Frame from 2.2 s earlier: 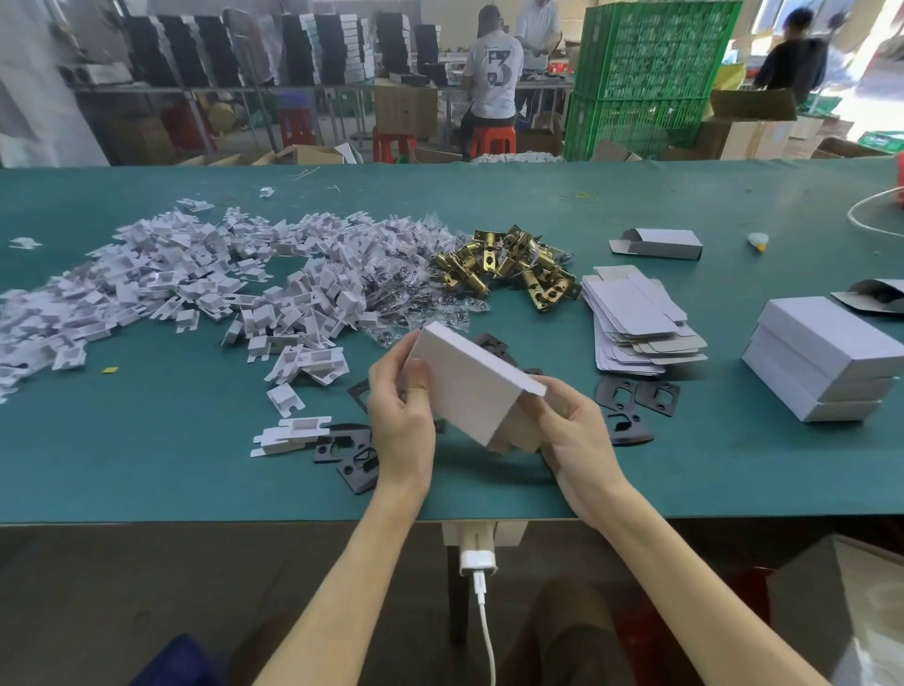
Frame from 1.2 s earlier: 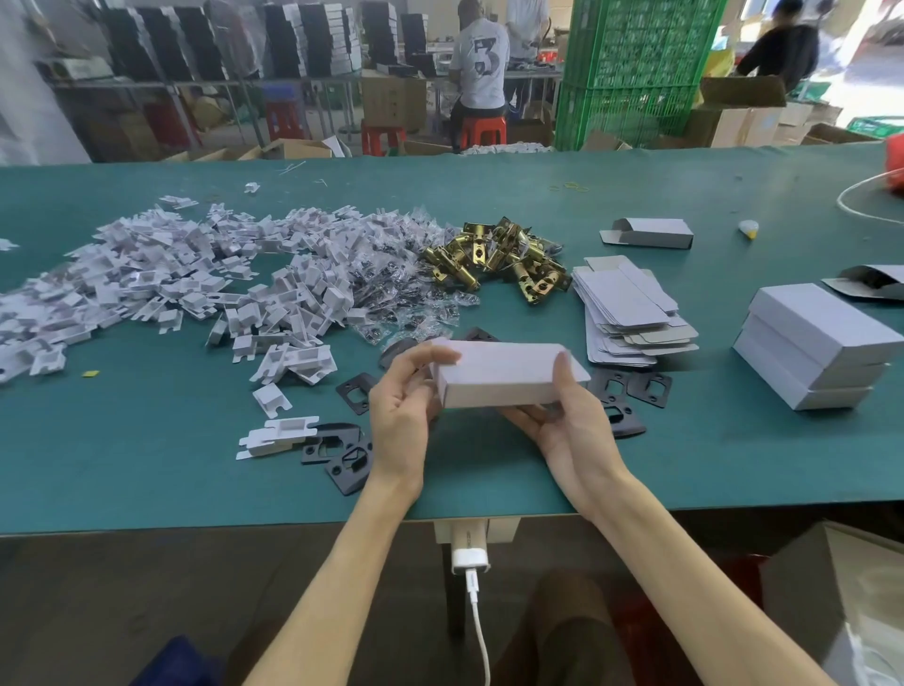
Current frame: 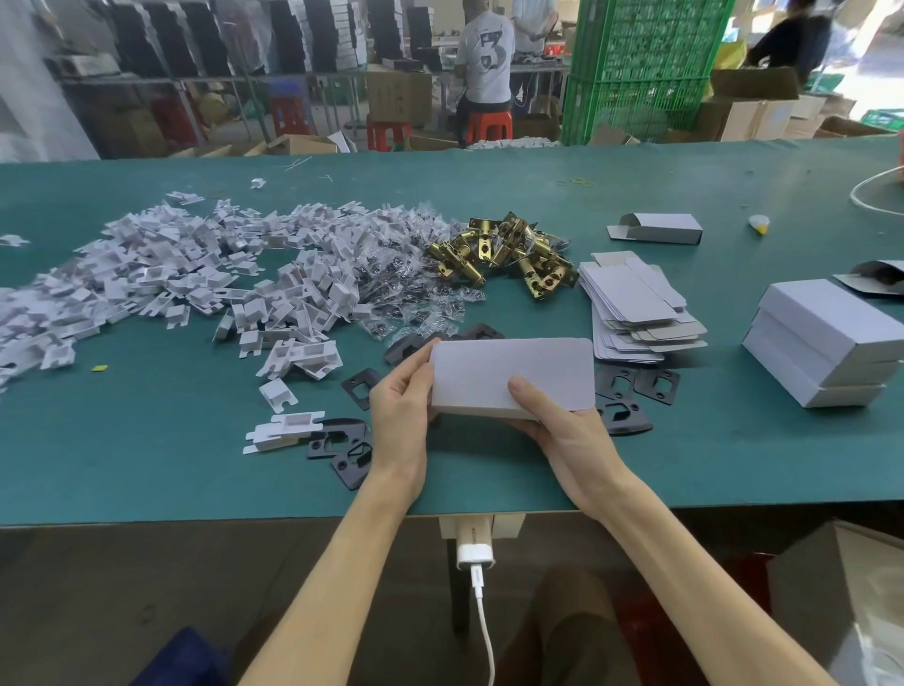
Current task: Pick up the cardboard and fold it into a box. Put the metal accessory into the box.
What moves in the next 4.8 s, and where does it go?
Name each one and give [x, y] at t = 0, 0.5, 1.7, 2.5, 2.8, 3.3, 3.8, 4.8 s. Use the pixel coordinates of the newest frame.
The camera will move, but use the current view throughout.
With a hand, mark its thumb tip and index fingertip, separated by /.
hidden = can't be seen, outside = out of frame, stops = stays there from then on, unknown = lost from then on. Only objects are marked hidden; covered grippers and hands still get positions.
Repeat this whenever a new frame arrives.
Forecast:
white cardboard box: [508, 375] [506, 380] [468, 344] [493, 366] [463, 369] [478, 354] [477, 350] [483, 369]
left hand: [433, 361]/[442, 343] [429, 364]/[442, 343] [413, 362]/[427, 350] [504, 369]/[515, 360] [490, 365]/[492, 349] [495, 376]/[482, 353] [492, 371]/[476, 344] [499, 385]/[482, 355]
right hand: [516, 385]/[513, 363] [508, 391]/[509, 370] [486, 404]/[535, 318] [484, 405]/[516, 327] [483, 403]/[498, 340] [539, 302]/[536, 262] [558, 264]/[556, 270] [471, 313]/[471, 313]

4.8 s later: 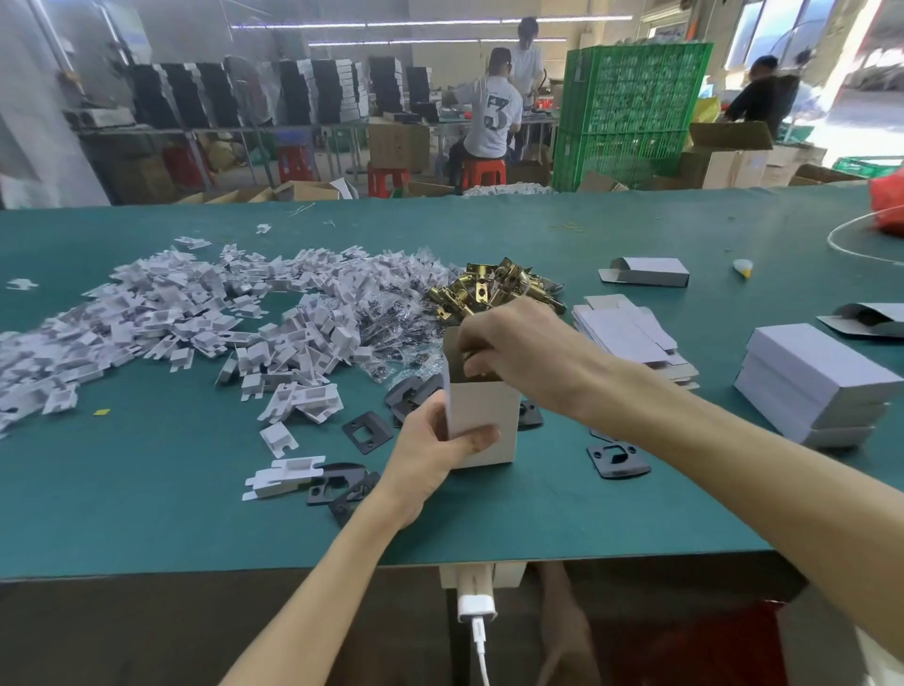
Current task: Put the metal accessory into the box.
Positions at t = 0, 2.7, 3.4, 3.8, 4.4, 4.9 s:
white cardboard box: [482, 413] [467, 424] [471, 409] stops
white plastic insert: hidden [390, 325] [480, 339] [487, 347] hidden hidden
left hand: [497, 430]/[480, 398] [444, 376]/[458, 407] [452, 382]/[458, 412] [457, 386]/[465, 407] stops
right hand: [469, 359]/[469, 359] [395, 344]/[403, 322] [508, 318]/[492, 312] [489, 320]/[473, 325] [489, 336]/[460, 346] [503, 430]/[510, 407]

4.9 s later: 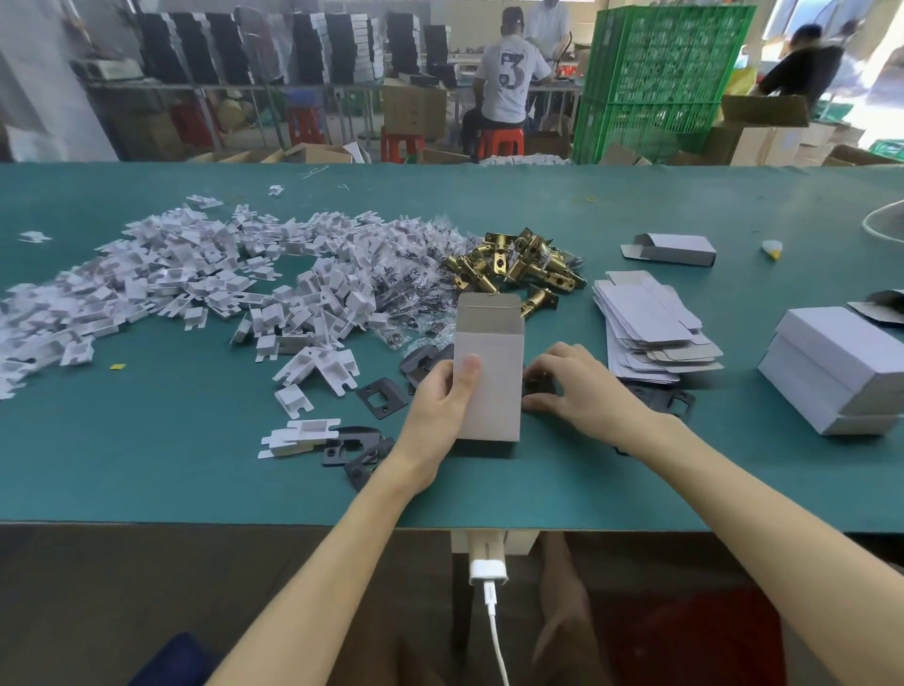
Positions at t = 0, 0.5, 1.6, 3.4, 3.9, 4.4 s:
black metal strike plate: [538, 386] [537, 383] [474, 328] hidden hidden hidden
small clear bag of screws: hidden hidden hidden [372, 330] [355, 332] [470, 256]
right hand: [520, 402]/[528, 379] [533, 370]/[528, 367] [492, 324]/[481, 324] [386, 348]/[380, 331] [364, 337]/[359, 338] [483, 251]/[461, 230]

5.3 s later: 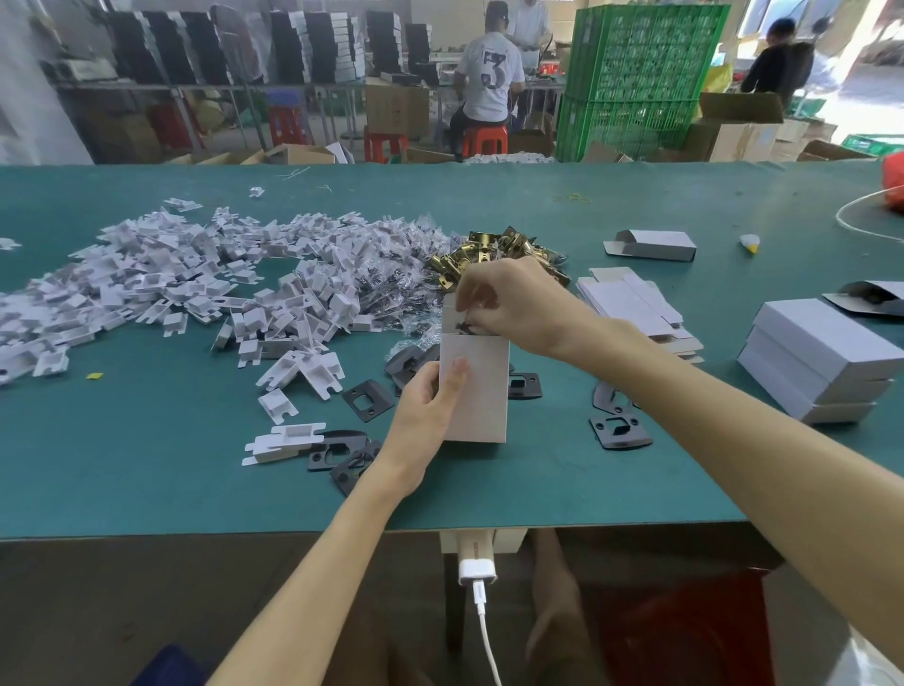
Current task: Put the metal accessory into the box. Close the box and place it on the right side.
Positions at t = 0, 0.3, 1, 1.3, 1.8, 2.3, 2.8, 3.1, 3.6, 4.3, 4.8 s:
white cardboard box: [475, 380] [475, 379] [485, 384] [488, 395] [482, 391] [475, 378] [477, 383] [484, 395] [473, 407] [478, 416] [486, 422]
small clear bag of screws: [472, 324] [487, 325] [507, 332] [506, 357] hidden hidden hidden hidden hidden hidden hidden
left hand: [463, 357]/[466, 387] [466, 358]/[469, 379] [485, 376]/[478, 364] [501, 399]/[499, 375] [496, 393]/[490, 372] [480, 370]/[458, 329] [467, 365]/[458, 330] [465, 370]/[460, 353] [461, 366]/[465, 352] [465, 375]/[473, 360] [469, 374]/[475, 346]
right hand: [476, 311]/[461, 309] [495, 306]/[477, 302] [514, 298]/[497, 314] [511, 318]/[519, 343] [521, 340]/[496, 348] [525, 337]/[487, 328] [489, 364]/[504, 321] [492, 368]/[502, 333] [487, 379]/[488, 357] [492, 373]/[485, 368] [487, 372]/[504, 358]

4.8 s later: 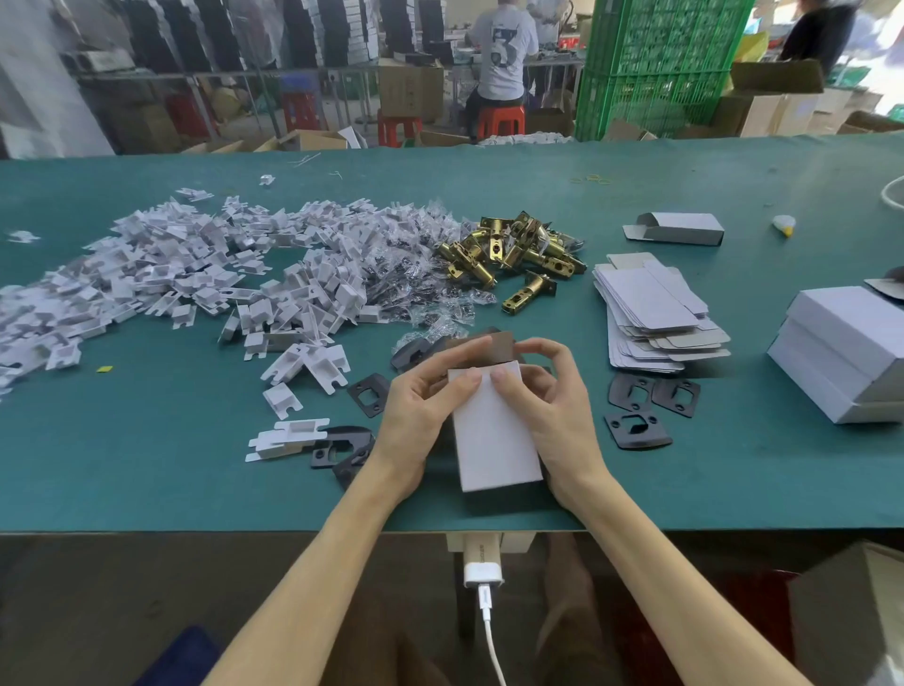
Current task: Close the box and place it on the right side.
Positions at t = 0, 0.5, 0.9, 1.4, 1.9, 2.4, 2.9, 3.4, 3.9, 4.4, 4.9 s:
white cardboard box: [494, 421] [452, 377] [499, 371] [496, 382] [497, 384] [495, 384] [490, 389] [486, 390] [476, 392] stops
left hand: [476, 371]/[483, 341] [417, 351]/[378, 315] [439, 342]/[453, 347] [461, 358]/[456, 341] [442, 351]/[466, 352] [439, 355]/[447, 335] [430, 346]/[447, 335] [428, 349]/[442, 332] [421, 356]/[433, 346] [421, 348]/[439, 340] [405, 339]/[440, 335]
right hand: [496, 369]/[513, 353] [466, 395]/[476, 360] [522, 361]/[529, 358] [522, 356]/[527, 357] [525, 356]/[524, 352] [526, 356]/[523, 345] [521, 356]/[515, 347] [488, 370]/[532, 329] [454, 433]/[472, 358] stops

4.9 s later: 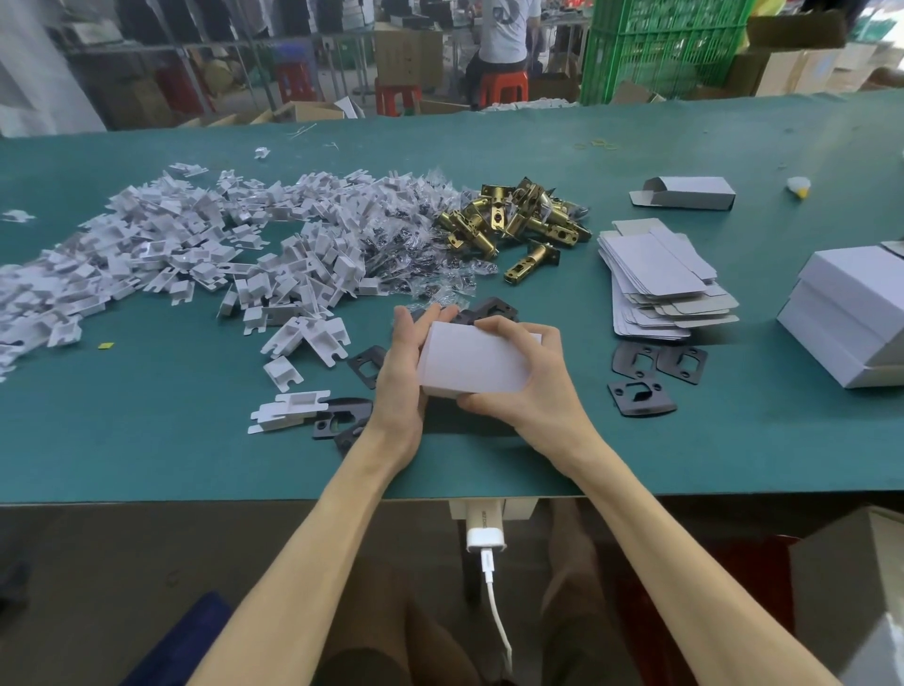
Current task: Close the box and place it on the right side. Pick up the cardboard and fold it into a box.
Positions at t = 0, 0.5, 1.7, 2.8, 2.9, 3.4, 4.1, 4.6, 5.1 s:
white cardboard box: [477, 359] [479, 360] [496, 380] outside outside outside stops
flat white cardboard box blank: [653, 263] [653, 263] [653, 263] [653, 263] [653, 263] [653, 263] [610, 277] [507, 331] [523, 329]
left hand: [404, 308]/[441, 305] [423, 308]/[446, 300] [462, 339]/[472, 318] [473, 354]/[500, 356] [473, 353]/[500, 357] [471, 355]/[498, 358] [473, 354]/[495, 346] [507, 378]/[509, 276] [522, 370]/[528, 274]
right hand: [458, 401]/[476, 327] [455, 401]/[473, 327] [461, 402]/[481, 319] [827, 285]/[891, 254] [832, 295]/[894, 252] [670, 305]/[683, 238] [679, 252]/[656, 273] [582, 323]/[563, 339] [573, 344]/[573, 316]

